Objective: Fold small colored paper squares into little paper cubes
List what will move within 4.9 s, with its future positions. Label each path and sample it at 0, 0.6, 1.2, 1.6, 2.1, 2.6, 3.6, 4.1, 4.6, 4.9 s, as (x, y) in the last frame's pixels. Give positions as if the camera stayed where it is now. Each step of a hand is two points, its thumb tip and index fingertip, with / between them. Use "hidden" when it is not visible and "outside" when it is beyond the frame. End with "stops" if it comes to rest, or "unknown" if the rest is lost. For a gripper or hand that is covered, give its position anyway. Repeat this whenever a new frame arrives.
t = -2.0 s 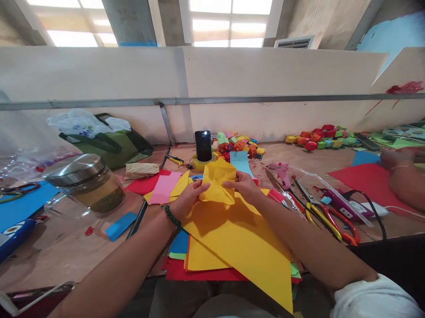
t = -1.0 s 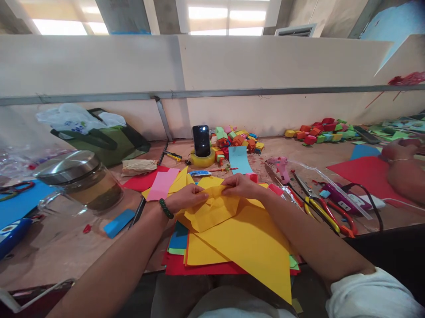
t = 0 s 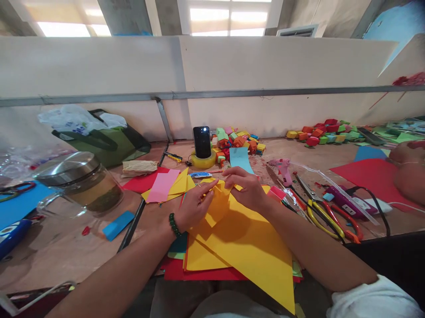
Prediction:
yellow paper square folded into a cube: (218, 202) (218, 207) (220, 206) (221, 206) (220, 207) (217, 199) (218, 205) (218, 205) (220, 209) (222, 212)
left hand: (213, 191)/(220, 182) (214, 194)/(222, 191) (216, 195)/(219, 192) (213, 199)/(216, 203) (213, 195)/(213, 201) (213, 191)/(213, 193) (213, 199)/(216, 201) stops
right hand: (232, 185)/(228, 191) (226, 190)/(217, 170) (223, 191)/(213, 174) (220, 194)/(211, 179) (223, 186)/(223, 168) (217, 192)/(214, 189) (224, 194)/(215, 185) (222, 194)/(224, 196) (222, 193)/(219, 195) (220, 191)/(221, 193)

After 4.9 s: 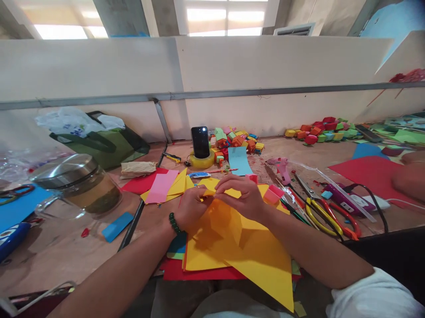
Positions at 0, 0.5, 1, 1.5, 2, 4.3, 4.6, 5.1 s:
yellow paper square folded into a cube: (220, 212) (222, 212) (223, 206) (222, 206) (217, 205) (212, 211) (213, 211) (218, 179)
left hand: (213, 195)/(215, 199) (217, 198)/(217, 200) (215, 198)/(213, 200) (216, 200)/(215, 202) (215, 196)/(217, 200) (210, 182)/(222, 180) (213, 182)/(228, 184) (204, 180)/(214, 171)
right hand: (217, 191)/(218, 193) (222, 194)/(217, 196) (224, 193)/(222, 196) (220, 192)/(221, 196) (221, 191)/(218, 193) (220, 190)/(222, 197) (223, 194)/(217, 192) (226, 175)/(228, 172)

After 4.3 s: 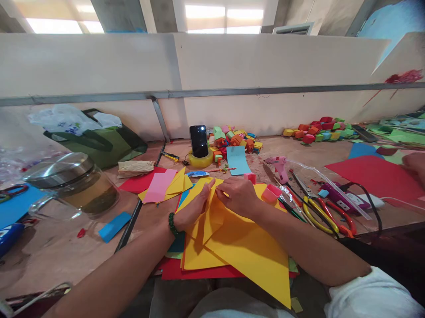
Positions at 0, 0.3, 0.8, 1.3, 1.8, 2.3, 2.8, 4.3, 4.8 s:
yellow paper square folded into a cube: (211, 210) (212, 211) (217, 179) (207, 177) (216, 193) (216, 196) (212, 191) (213, 203) (217, 194)
left hand: (209, 181)/(220, 180) (212, 181)/(227, 183) (202, 180)/(213, 170) (210, 186)/(213, 185) (211, 197)/(210, 199) (204, 194)/(213, 188) (200, 193)/(203, 188) (208, 201)/(212, 200) (209, 197)/(211, 189)
right hand: (219, 189)/(221, 196) (222, 193)/(216, 191) (225, 174)/(227, 171) (208, 189)/(210, 192) (220, 185)/(223, 183) (223, 192)/(216, 193) (226, 188)/(220, 194) (213, 194)/(209, 192) (221, 187)/(216, 174)

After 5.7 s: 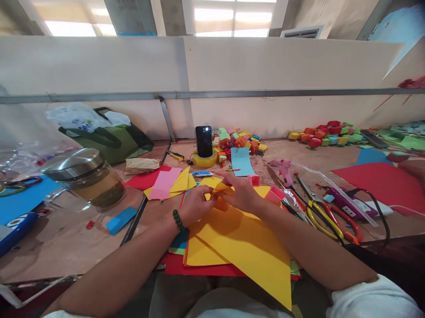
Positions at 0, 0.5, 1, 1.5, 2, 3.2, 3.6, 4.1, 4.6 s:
yellow paper square folded into a cube: (221, 194) (223, 193) (219, 194) (213, 184) (212, 184) (209, 184) (217, 187) (213, 186) (212, 189)
left hand: (215, 195)/(218, 198) (217, 196)/(218, 193) (213, 196)/(215, 199) (209, 188)/(209, 186) (209, 189)/(214, 184) (208, 187)/(210, 185) (209, 190)/(216, 186) (209, 189)/(210, 191) (209, 194)/(212, 196)
right hand: (221, 191)/(212, 173) (226, 189)/(214, 173) (223, 192)/(211, 177) (223, 185)/(220, 181) (220, 185)/(220, 184) (219, 187)/(221, 187) (223, 189)/(217, 188) (225, 185)/(220, 185) (223, 191)/(217, 192)

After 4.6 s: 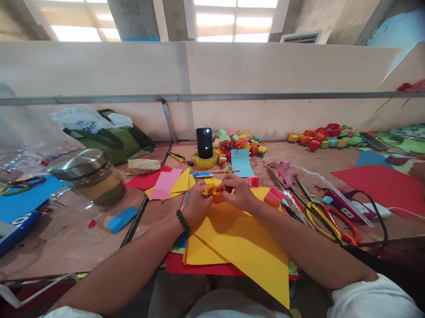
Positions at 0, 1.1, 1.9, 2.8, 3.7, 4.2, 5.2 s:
yellow paper square folded into a cube: (212, 190) (214, 194) (210, 188) (213, 196) (216, 192) (219, 192) (218, 198)
left hand: (209, 195)/(212, 197) (211, 191)/(219, 192) (215, 188)/(216, 188) (217, 197)/(211, 204) (220, 198)/(214, 202) (219, 200)/(214, 205) (214, 197)/(219, 201)
right hand: (223, 191)/(217, 193) (221, 192)/(217, 189) (218, 189)/(216, 189) (216, 194)/(218, 196) (223, 197)/(221, 189) (225, 197)/(222, 188) (220, 182)/(222, 191)

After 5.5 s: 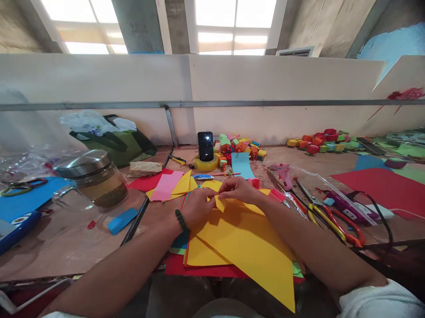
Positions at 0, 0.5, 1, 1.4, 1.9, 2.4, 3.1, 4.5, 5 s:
yellow paper square folded into a cube: (218, 200) (216, 195) (222, 201) (222, 201) (220, 195) (220, 196) (247, 194) hidden hidden
yellow paper creased into a triangle: (183, 184) (183, 184) (183, 184) (183, 184) (183, 184) (183, 184) (189, 178) (185, 178) (205, 183)
left hand: (214, 199)/(221, 202) (212, 176)/(225, 184) unknown
right hand: (217, 198)/(220, 196) (219, 190)/(222, 193) (224, 195)/(217, 194) (224, 195)/(218, 196) (224, 190)/(220, 190) (226, 191)/(222, 190) (252, 181)/(249, 183) (226, 190)/(216, 191) (220, 178)/(219, 167)

